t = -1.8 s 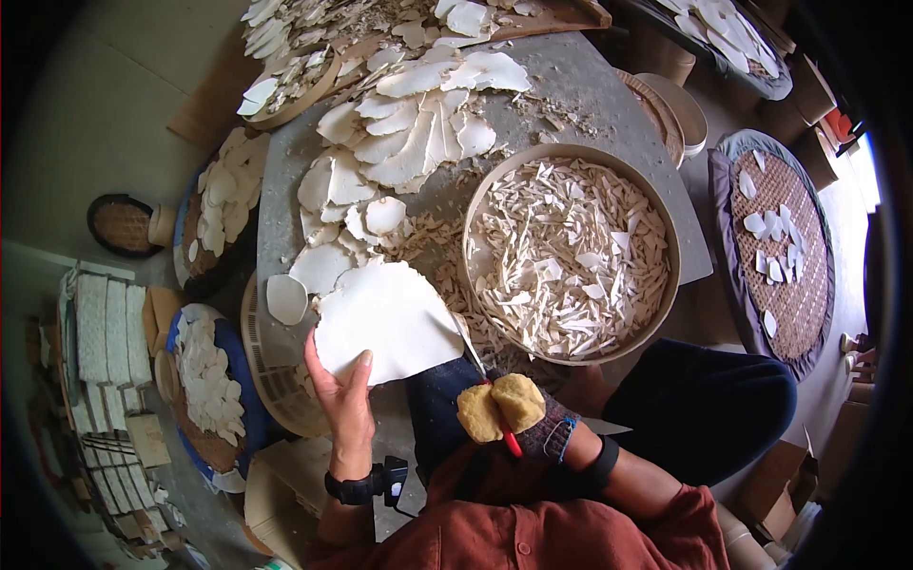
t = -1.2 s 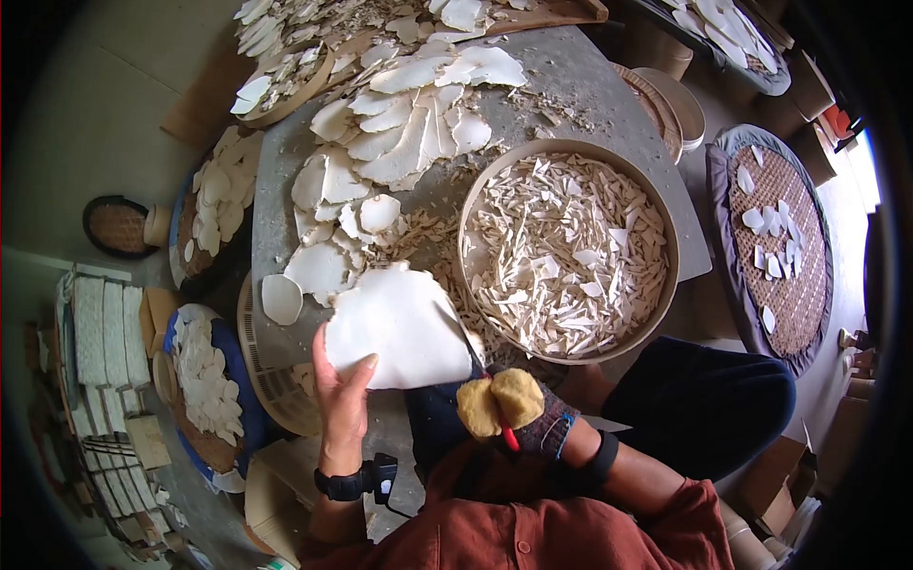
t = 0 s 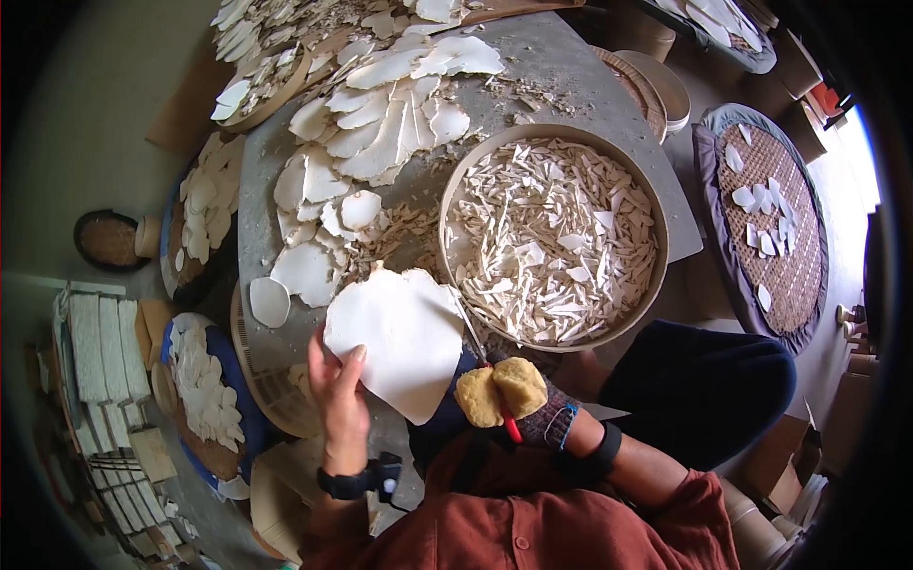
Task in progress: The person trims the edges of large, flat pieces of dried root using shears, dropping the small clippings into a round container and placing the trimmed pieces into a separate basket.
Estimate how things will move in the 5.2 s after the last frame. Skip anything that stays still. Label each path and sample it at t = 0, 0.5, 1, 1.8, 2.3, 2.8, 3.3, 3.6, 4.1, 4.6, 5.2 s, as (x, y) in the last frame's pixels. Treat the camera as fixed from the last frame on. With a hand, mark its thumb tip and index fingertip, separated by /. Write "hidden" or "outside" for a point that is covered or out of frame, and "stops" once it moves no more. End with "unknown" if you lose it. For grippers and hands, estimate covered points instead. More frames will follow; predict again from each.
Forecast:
red shears with yellow padded handles: (494, 380) (499, 383) (498, 383) (495, 384) (483, 380) (483, 379) (478, 381) (475, 376) (479, 373) (486, 375) (488, 375)
large white root slice: (398, 338) (407, 336) (404, 341) (399, 352) (379, 322) (380, 322) (376, 325) (379, 331) (383, 345) (379, 342) (370, 334)
left hand: (364, 354)/(332, 318) (395, 358)/(340, 322) (394, 357)/(338, 315) (386, 365)/(336, 303) (374, 367)/(367, 343) (389, 354)/(373, 328) (385, 354)/(367, 326) (387, 360)/(365, 332) (389, 374)/(370, 343) (375, 368)/(351, 329) (355, 352)/(315, 314)
right hand: (484, 394)/(464, 384) (485, 399)/(475, 388) (486, 407)/(470, 392) (487, 403)/(464, 389) (471, 402)/(456, 392) (466, 411)/(452, 391) (467, 407)/(452, 389) (460, 405)/(448, 385) (463, 401)/(451, 383) (471, 392)/(453, 381) (477, 404)/(458, 385)

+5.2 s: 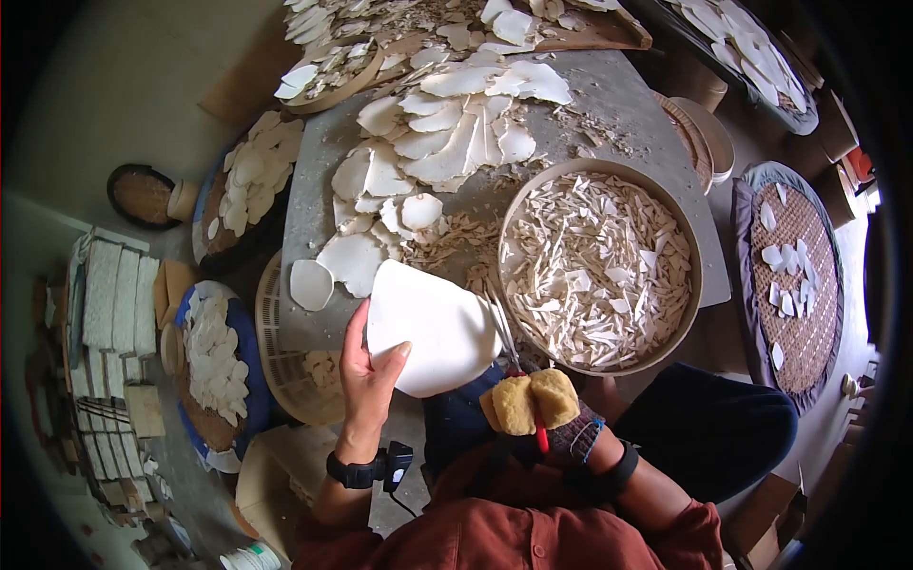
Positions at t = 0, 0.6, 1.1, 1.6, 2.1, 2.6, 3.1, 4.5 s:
red shears with yellow padded handles: (525, 388) (527, 385) (526, 390) (528, 412) (509, 407) (526, 400) (519, 386) (509, 375)
large white root slice: (431, 329) (435, 328) (430, 326) (403, 335) (186, 157) hidden hidden hidden
small round root slice: (421, 211) (421, 211) (421, 211) (421, 211) (421, 211) (400, 230) (470, 325) (468, 329)
left hand: (406, 345)/(371, 302) (406, 346)/(371, 299) (404, 335)/(382, 289) (389, 323)/(378, 288) (346, 218)/(352, 212) (395, 233)/(385, 219) (465, 329)/(453, 304) (462, 328)/(440, 306)
right hand: (510, 413)/(495, 393) (507, 408)/(494, 394) (508, 436)/(494, 412) (517, 437)/(506, 419) (498, 435)/(493, 411) (515, 435)/(514, 401) (508, 401)/(493, 386) (495, 394)/(485, 383)

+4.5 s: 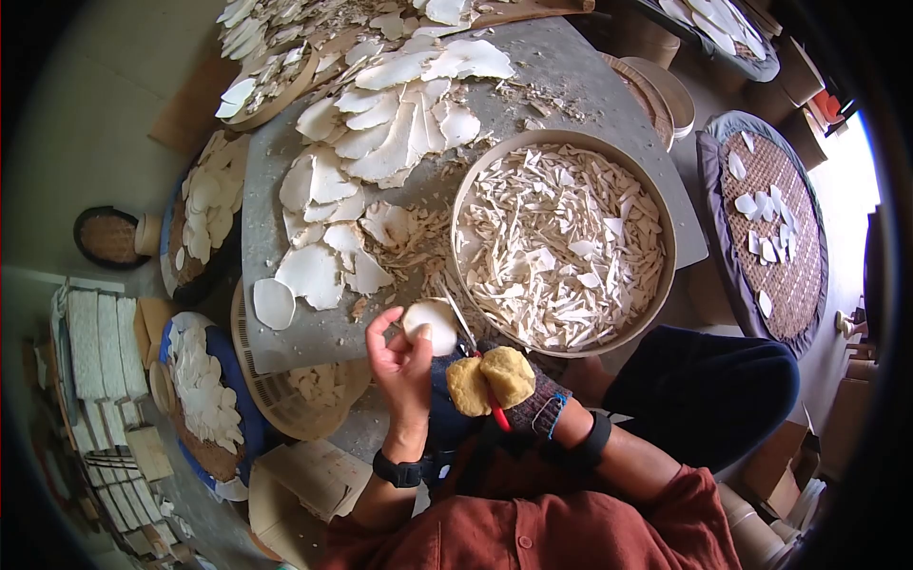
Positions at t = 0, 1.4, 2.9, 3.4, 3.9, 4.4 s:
red shears with yellow padded handles: (481, 369) (477, 389) (477, 393) (483, 391) (480, 379) (486, 380)
small angular root slice: (368, 274) (368, 274) (337, 290) (416, 317) (420, 312) (421, 311)
left hand: (422, 329)/(397, 309) (407, 324)/(395, 307) (322, 303)/(330, 292) (409, 326)/(397, 303) (409, 327)/(385, 297) (415, 323)/(399, 295)
right hand: (469, 391)/(457, 381) (465, 403)/(451, 392) (475, 404)/(458, 404) (475, 404)/(459, 396) stops

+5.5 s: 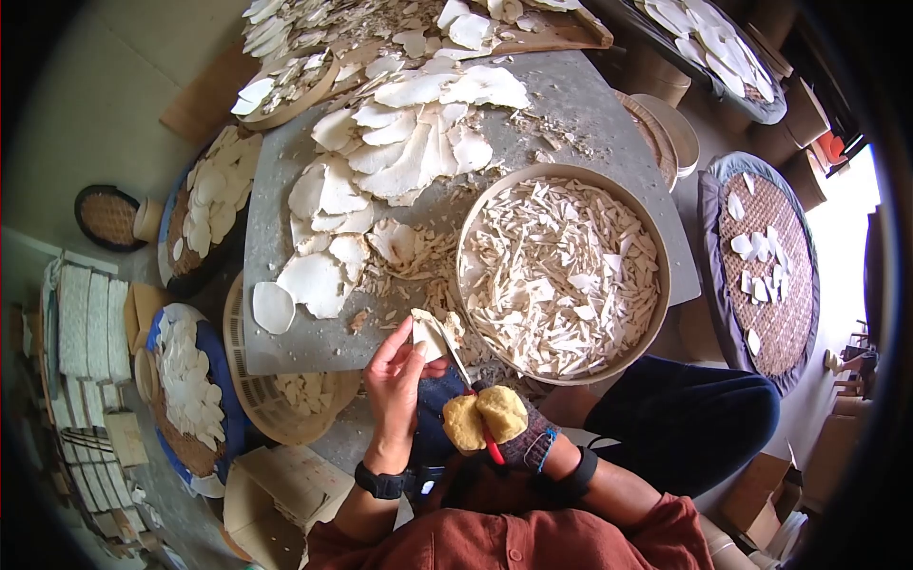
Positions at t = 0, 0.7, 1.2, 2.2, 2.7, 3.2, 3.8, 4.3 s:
red shears with yellow padded handles: (476, 405) (478, 402) (468, 414) (464, 435) (467, 438) (467, 397) (474, 404) (477, 406)
small angular root slice: (429, 336) (429, 343) (329, 366) hidden hidden hidden hidden hidden
small rough-edged root slice: (349, 252) (349, 252) (349, 252) (357, 252) (359, 252) (403, 325) (412, 336) (422, 349)
left hand: (423, 348)/(413, 320) (417, 346)/(417, 334) (317, 364)/(319, 358) (356, 258)/(334, 240) (361, 253)/(340, 234) (397, 342)/(376, 318) (408, 348)/(385, 316) (414, 355)/(405, 323)
right hand: (468, 426)/(454, 412) (462, 424)/(451, 416) (460, 435)/(448, 426) (463, 461)/(458, 436) (465, 463)/(460, 438) (458, 419)/(446, 399) (464, 417)/(449, 408) (466, 426)/(449, 415)

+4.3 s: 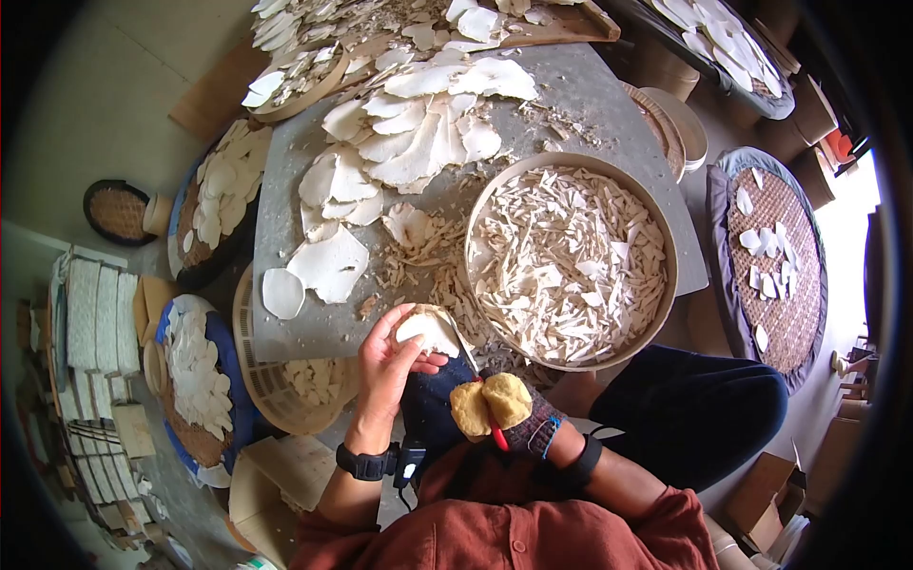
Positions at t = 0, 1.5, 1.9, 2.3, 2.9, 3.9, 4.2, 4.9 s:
left hand: (421, 338)/(413, 307) (424, 331)/(417, 307) (430, 334)/(430, 310) (426, 332)/(404, 306) (407, 323)/(400, 303) (427, 333)/(421, 315) (421, 330)/(419, 315) (404, 222)/(374, 213)
right hand: (473, 411)/(456, 400) (468, 416)/(459, 395) (471, 402)/(460, 398) (472, 401)/(460, 388) (465, 418)/(450, 402) (469, 409)/(457, 401) (464, 423)/(451, 399) (493, 394)/(476, 392)

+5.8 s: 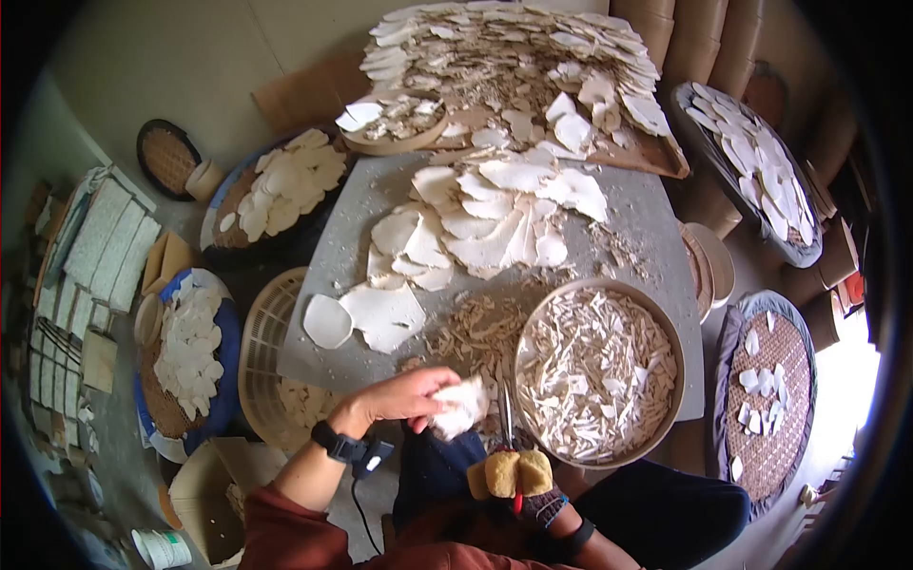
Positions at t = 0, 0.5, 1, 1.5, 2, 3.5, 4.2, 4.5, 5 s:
oval white root slice: (382, 268) (382, 268) (385, 245) (466, 376) (480, 402) (462, 398) (475, 411) (473, 413) (457, 392)
left hand: (452, 409)/(460, 398) (395, 284)/(398, 281) (408, 268)/(409, 264) (465, 386)/(450, 354) (490, 413)/(473, 377) (464, 400)/(452, 374) (479, 410)/(481, 387) (481, 411)/(484, 392) (464, 393)/(453, 369)

